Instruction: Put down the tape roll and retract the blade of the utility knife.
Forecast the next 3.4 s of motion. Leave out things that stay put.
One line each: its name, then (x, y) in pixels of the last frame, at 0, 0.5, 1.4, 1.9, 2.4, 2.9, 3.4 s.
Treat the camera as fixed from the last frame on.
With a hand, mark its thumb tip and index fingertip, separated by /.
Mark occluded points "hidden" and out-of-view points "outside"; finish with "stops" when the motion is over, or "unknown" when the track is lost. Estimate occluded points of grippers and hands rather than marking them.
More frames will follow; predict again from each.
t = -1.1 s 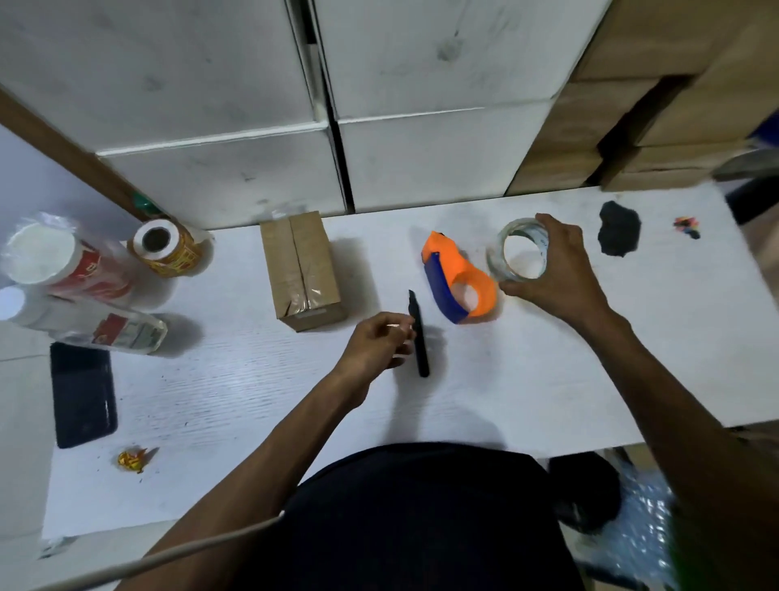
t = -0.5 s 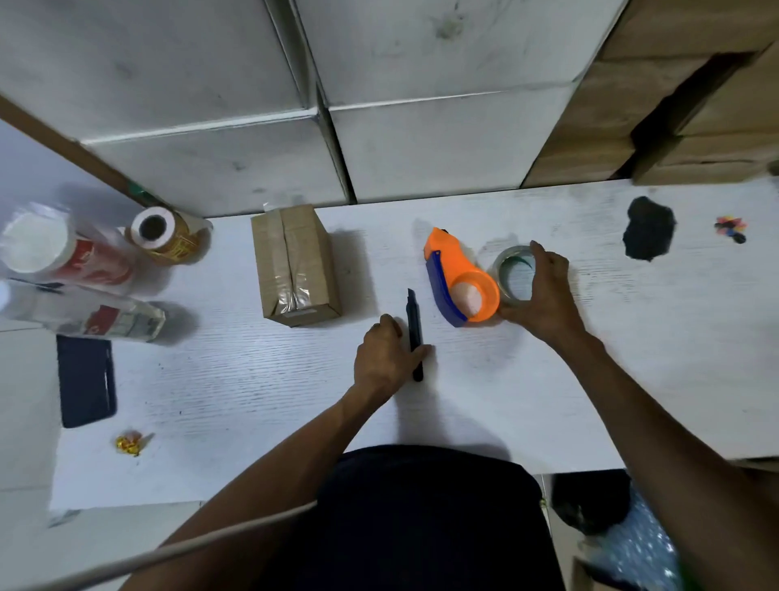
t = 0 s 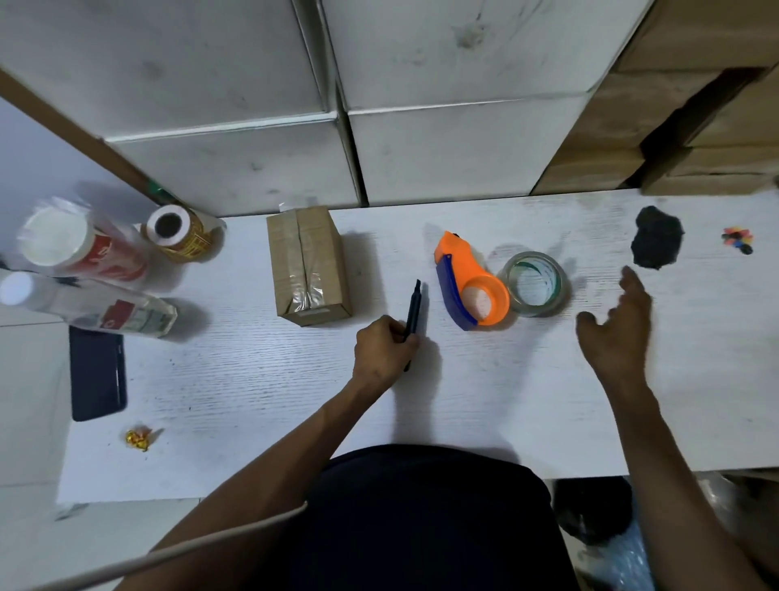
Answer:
black utility knife: (413, 320) (377, 297) (282, 324) (301, 316) (359, 285) (392, 274) (392, 282)
left hand: (411, 335)/(405, 336) (385, 313)/(377, 315) (263, 366)/(314, 379) (292, 377)/(328, 355) (352, 322)/(373, 304) (398, 314)/(387, 308) (399, 314)/(386, 320)
right hand: (583, 317)/(624, 272) (433, 320)/(409, 308) (283, 304)/(214, 333) (307, 292)/(255, 318) (331, 285)/(345, 261) (384, 272)/(393, 255) (383, 276)/(399, 267)

